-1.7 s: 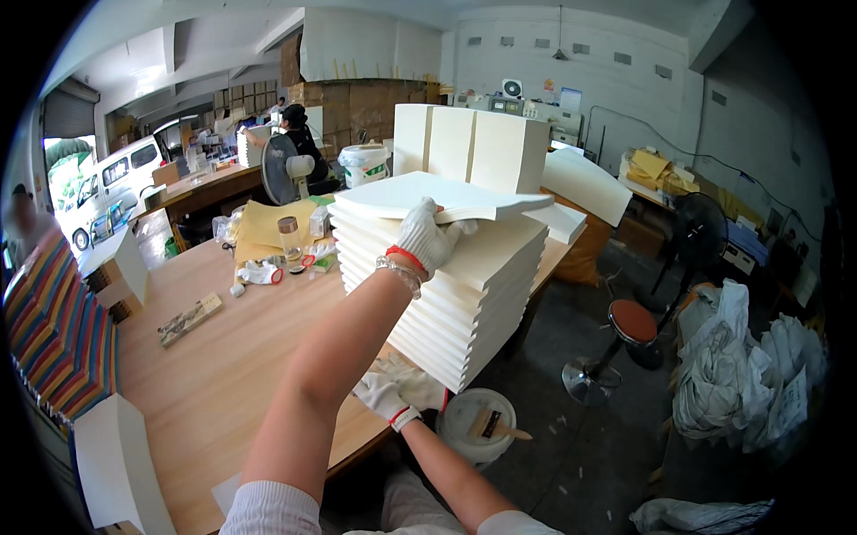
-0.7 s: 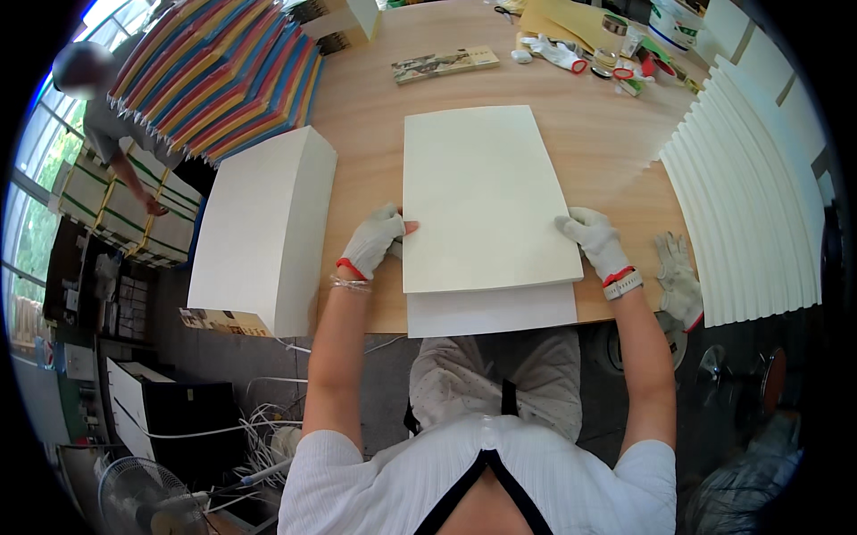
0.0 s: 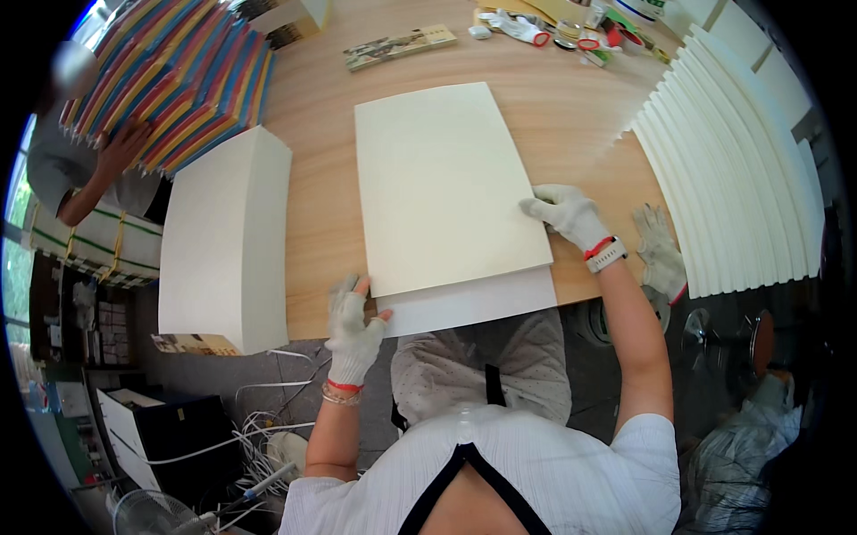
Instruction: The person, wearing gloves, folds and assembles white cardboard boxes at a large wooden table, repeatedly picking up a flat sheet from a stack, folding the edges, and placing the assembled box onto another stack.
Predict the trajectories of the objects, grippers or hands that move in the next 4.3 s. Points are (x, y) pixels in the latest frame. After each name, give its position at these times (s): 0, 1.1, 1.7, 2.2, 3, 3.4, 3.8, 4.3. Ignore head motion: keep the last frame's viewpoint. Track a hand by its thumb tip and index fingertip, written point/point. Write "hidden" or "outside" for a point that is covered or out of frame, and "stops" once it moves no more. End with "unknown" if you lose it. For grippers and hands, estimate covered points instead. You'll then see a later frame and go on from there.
thick white paper pad: (442, 185) (445, 180) (448, 170) (439, 165) (450, 168) (438, 173) (416, 178) (193, 243)
printed paper strip with white back: (466, 301) (481, 295) (457, 264) (435, 270) (465, 264) (456, 252) (414, 259) (194, 345)
left hand: (384, 313)/(364, 280) (408, 326)/(415, 255) (391, 270)/(385, 274) (413, 257)/(481, 245) (410, 271)/(477, 249) (431, 282)/(470, 288) (408, 258)/(418, 271) (185, 330)/(156, 349)
right hand: (524, 202)/(524, 206) (522, 249)/(519, 244) (512, 250)/(517, 243) (487, 263)/(483, 260) (565, 226)/(570, 219) (512, 187)/(501, 193) (488, 143)/(473, 136) (248, 182)/(263, 172)

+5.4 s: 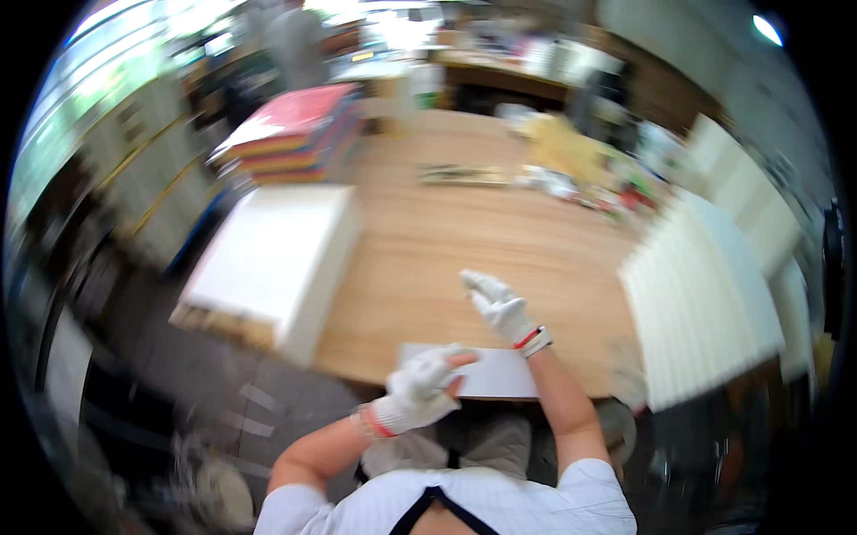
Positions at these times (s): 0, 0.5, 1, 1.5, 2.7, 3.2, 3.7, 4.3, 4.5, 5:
thick white paper pad: (737, 267) (737, 267) (745, 265) (624, 279) (469, 294) (472, 293) (477, 285) (476, 282) (474, 276) (477, 285)
printed paper strip with white back: (482, 373) (482, 373) (482, 373) (482, 373) (482, 373) (482, 373) (459, 360) (455, 349) (450, 355) (477, 360)
left hand: (460, 378)/(474, 357) (728, 298)/(727, 321) (742, 264)/(744, 275) (540, 256)/(555, 262) (393, 384)/(387, 352) (400, 385)/(397, 344) (408, 360)/(412, 348) (432, 331)/(471, 307) (436, 342)/(492, 343) (450, 356)/(451, 354)
right hand: (475, 295)/(467, 275) (592, 345)/(590, 336) (594, 348)/(592, 336) (646, 329)/(645, 313) (521, 314)/(523, 318) (527, 318)/(531, 320) (522, 354)/(519, 348) (515, 340)/(524, 330) (511, 343)/(517, 328) (527, 325)/(529, 333)

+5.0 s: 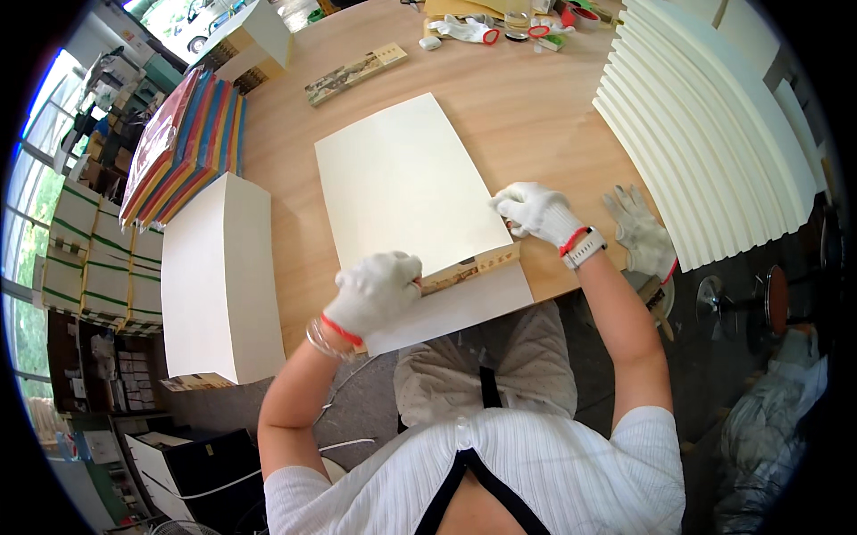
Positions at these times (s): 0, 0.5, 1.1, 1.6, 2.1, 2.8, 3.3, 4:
printed paper strip with white back: (449, 276) (459, 303) (432, 312) (448, 306) (451, 307) (427, 276) (435, 273) (435, 277)
left hand: (410, 291)/(412, 286) (439, 336)/(437, 322) (494, 341)/(492, 303) (382, 320)/(367, 301) (393, 345)/(374, 290) (364, 299)/(356, 297) (399, 268)/(454, 259) (392, 284)/(445, 260)
right hand: (494, 208)/(502, 214) (482, 221)/(501, 207) (478, 211)/(506, 214) (489, 222)/(503, 208) (487, 256)/(492, 253) (482, 255)/(488, 249) (407, 305)/(401, 299) (526, 211)/(530, 204)

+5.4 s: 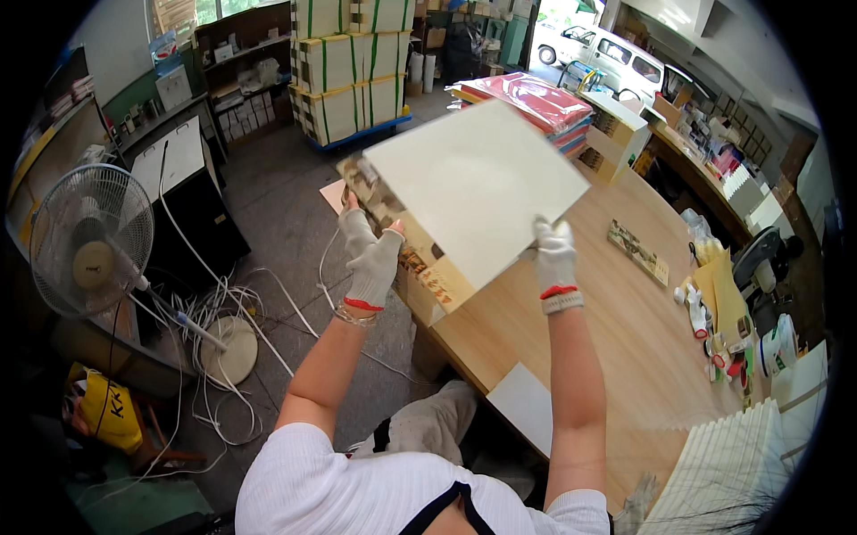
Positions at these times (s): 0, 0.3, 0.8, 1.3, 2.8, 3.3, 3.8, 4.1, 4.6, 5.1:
thick white paper pad: (469, 195) (453, 215) (455, 211) (482, 203) stops
thick white paper pad: (760, 472) (760, 472) (760, 472) (760, 472) hidden (704, 438) (598, 360) (596, 359) (599, 361) (605, 363)
printed paper strip with white back: (402, 234) (394, 242) (387, 251) (406, 237) stops
left hand: (397, 226)/(355, 195) (385, 232)/(351, 211) (317, 198)/(339, 196) (296, 207)/(294, 188) (766, 477)/(763, 484) (664, 371)/(665, 378) (545, 326)/(544, 323) (542, 331)/(535, 324) (478, 378)/(495, 353) (480, 380)/(501, 349)
right hand: (537, 221)/(540, 222) (512, 223)/(524, 236) (569, 193)/(549, 192) (622, 266)/(601, 264) (693, 526)/outside (679, 493)/(683, 480) (609, 402)/(604, 402) (607, 402)/(603, 402) (608, 406)/(605, 408) (611, 408)/(611, 416)

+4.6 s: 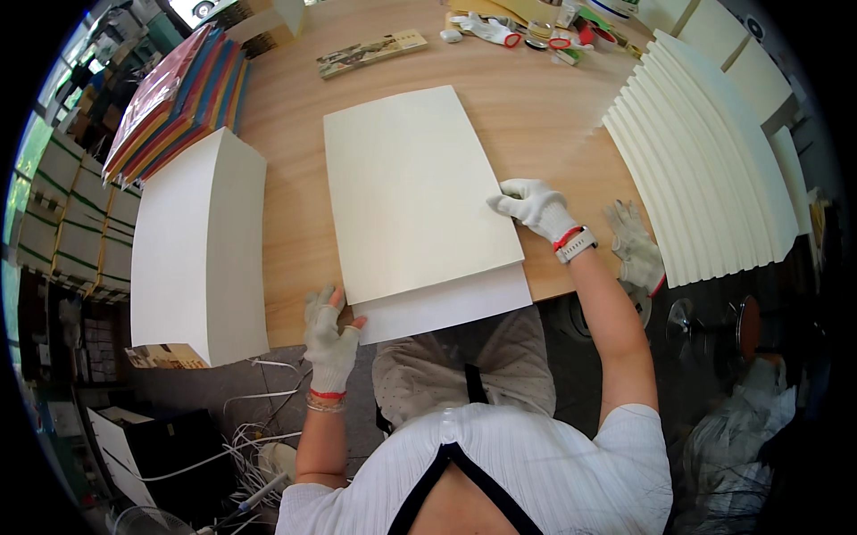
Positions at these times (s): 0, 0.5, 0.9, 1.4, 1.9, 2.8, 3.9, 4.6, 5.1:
thick white paper pad: (415, 191) (418, 190) (422, 190) (426, 176) (409, 171) (416, 175) (186, 211) (166, 246) (166, 246)
printed paper strip with white back: (443, 304) (443, 304) (453, 295) (421, 263) (399, 272) (426, 263) (190, 347) (157, 358) (157, 358)
left hand: (357, 322)/(339, 291) (358, 322)/(336, 286) (385, 326)/(393, 270) (365, 275)/(359, 279) (386, 268)/(454, 242) (390, 263)/(430, 232) (187, 344)/(154, 336) (182, 342)/(163, 361) (442, 306)/(448, 276)
right hand: (488, 201)/(493, 200) (492, 202)/(504, 203) (500, 245)/(496, 242) (478, 248)/(488, 244) (455, 259)/(453, 254) (498, 208)/(502, 211) (279, 145)/(277, 134) (216, 219)/(212, 207) (429, 191)/(406, 175)

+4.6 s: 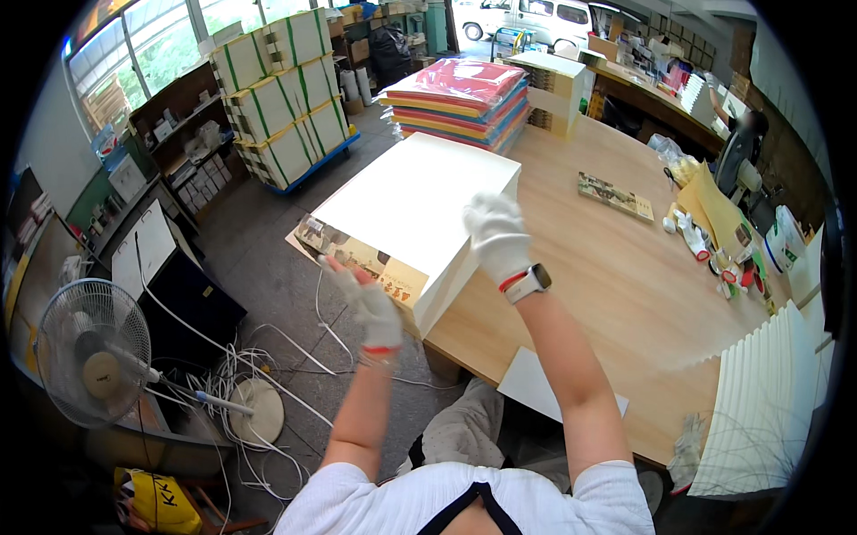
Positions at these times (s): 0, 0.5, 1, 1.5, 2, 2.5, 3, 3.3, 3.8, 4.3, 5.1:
thick white paper pad: (803, 381) (803, 381) (803, 381) hidden (726, 354) (598, 321) (595, 320) (597, 320) (595, 316) (607, 312) (600, 311)
printed paper strip with white back: (549, 388) (549, 388) (549, 388) (549, 388) (549, 388) (549, 388) (549, 388) (549, 388) (549, 388) (565, 407) (560, 370)
left hand: (369, 265)/(327, 258) (592, 397)/(612, 381) (785, 423)/(773, 445) (801, 391)/(798, 401) (676, 317)/(682, 328) (541, 306)/(538, 303) (512, 344)/(509, 317) (495, 377)/(504, 343) (492, 374)/(503, 336) (513, 403)/(563, 361) (533, 351)/(529, 345)
right hand: (473, 221)/(475, 210) (607, 326)/(603, 306) (673, 412)/(673, 404) (677, 412)/(677, 403) (724, 417)/(722, 403) (634, 365)/(629, 358) (631, 365)/(628, 362) (631, 363)/(626, 365) (625, 367)/(628, 364) (618, 394)/(614, 389) (611, 386)/(610, 390)

